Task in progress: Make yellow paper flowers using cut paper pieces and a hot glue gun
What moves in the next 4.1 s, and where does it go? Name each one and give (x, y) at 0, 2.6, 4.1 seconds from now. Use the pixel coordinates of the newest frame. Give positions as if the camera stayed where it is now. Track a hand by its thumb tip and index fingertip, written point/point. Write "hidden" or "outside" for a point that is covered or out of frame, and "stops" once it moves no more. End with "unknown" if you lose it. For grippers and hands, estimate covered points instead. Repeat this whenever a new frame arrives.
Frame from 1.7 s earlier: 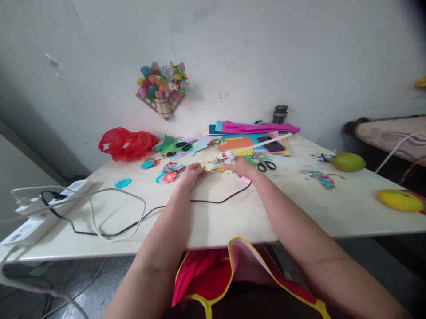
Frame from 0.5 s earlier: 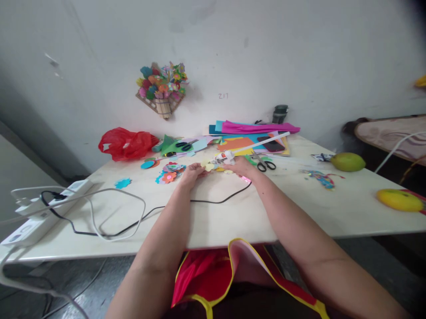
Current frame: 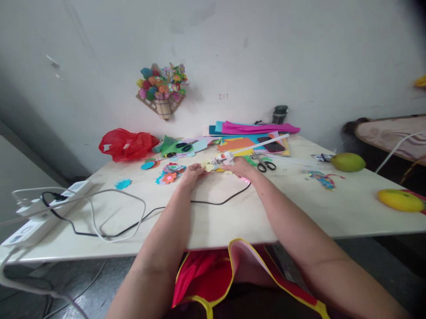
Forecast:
pale yellow paper flower: (208, 167) (196, 158) (205, 165)
left hand: (207, 168)/(205, 168) (196, 161)/(192, 162) (203, 165)/(199, 167)

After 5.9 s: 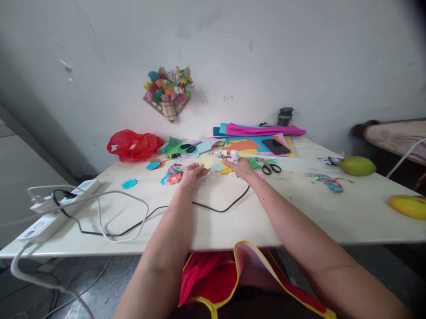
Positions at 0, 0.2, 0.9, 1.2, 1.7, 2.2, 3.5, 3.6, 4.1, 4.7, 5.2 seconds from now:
white hot glue gun: (228, 156) (225, 158) (204, 175) (212, 175) (212, 175) (212, 175) hidden hidden hidden hidden hidden
pale yellow paper flower: (207, 161) (200, 158) (199, 155) (205, 158) (209, 161) (214, 163) (221, 165) stops
left hand: (205, 165)/(202, 167) (199, 161)/(196, 163) (197, 161)/(195, 161) (203, 163)/(200, 163) (206, 166)/(203, 165) (211, 167)/(209, 165) (219, 168)/(218, 169) (219, 168)/(218, 168) (220, 169)/(219, 163) (221, 169)/(219, 164) (221, 169)/(219, 168)
right hand: (223, 161)/(228, 166) (225, 166)/(227, 163) (211, 178)/(207, 171) (229, 163)/(231, 165) (244, 171)/(246, 173) (235, 164)/(234, 163) (224, 161)/(223, 158) (225, 159)/(225, 157) (220, 165)/(227, 170) (222, 162)/(222, 168) (221, 164)/(223, 168)

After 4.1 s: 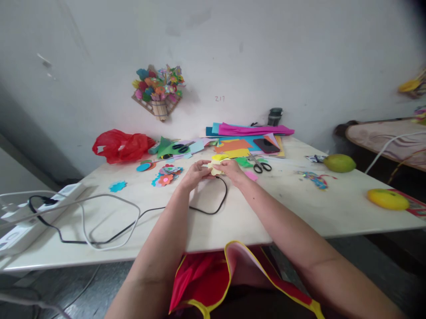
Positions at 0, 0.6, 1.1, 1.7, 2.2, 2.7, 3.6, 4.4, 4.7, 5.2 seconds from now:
left hand: (212, 170)/(211, 163) (213, 170)/(211, 164) (213, 170)/(211, 168) (212, 169)/(207, 168) (210, 167)/(207, 167) (209, 167)/(206, 167) (211, 170)/(209, 169) (212, 170)/(209, 172) (211, 170)/(209, 171) (213, 171)/(212, 173)
right hand: (212, 165)/(219, 170) (213, 162)/(214, 168) (213, 164)/(215, 168) (234, 150)/(234, 155) (228, 152)/(230, 163) (220, 162)/(225, 164) (220, 163)/(222, 162) (224, 160)/(225, 165) (224, 161)/(227, 166) (217, 170)/(220, 172)

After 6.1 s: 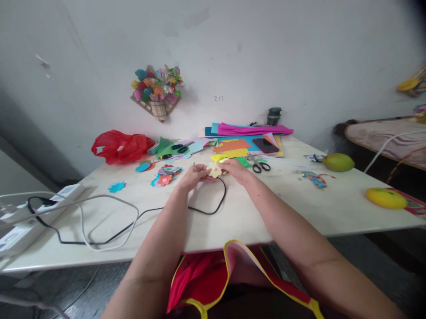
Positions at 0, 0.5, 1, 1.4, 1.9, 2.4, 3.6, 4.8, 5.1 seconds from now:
right hand: (216, 164)/(219, 170) (215, 166)/(219, 171) (216, 165)/(219, 170) (217, 162)/(220, 167) (219, 157)/(220, 164) (220, 160)/(220, 165) (215, 163)/(221, 170) (225, 154)/(228, 161) (218, 159)/(219, 165)

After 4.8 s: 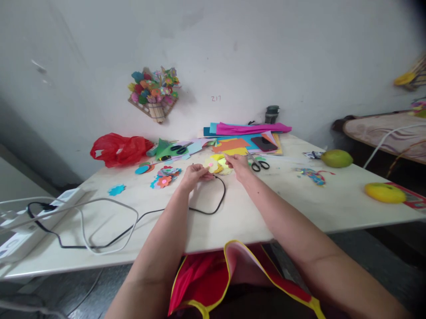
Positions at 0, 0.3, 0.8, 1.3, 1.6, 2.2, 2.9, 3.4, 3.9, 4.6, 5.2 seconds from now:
right hand: (223, 154)/(227, 161) (217, 159)/(218, 165) (211, 164)/(222, 170) (210, 168)/(214, 172) (216, 160)/(215, 164) (215, 162)/(217, 166) (208, 167)/(217, 171) (211, 165)/(214, 169) (220, 157)/(223, 164) (212, 164)/(217, 169) (212, 167)/(216, 171)

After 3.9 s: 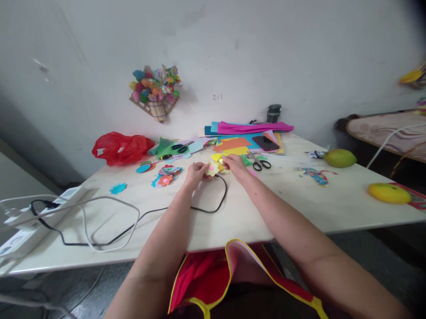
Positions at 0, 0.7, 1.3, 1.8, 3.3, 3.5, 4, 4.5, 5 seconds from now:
right hand: (222, 156)/(225, 163) (214, 163)/(218, 168) (213, 166)/(217, 170) (212, 165)/(217, 170) (211, 166)/(218, 171) (211, 168)/(217, 173) stops

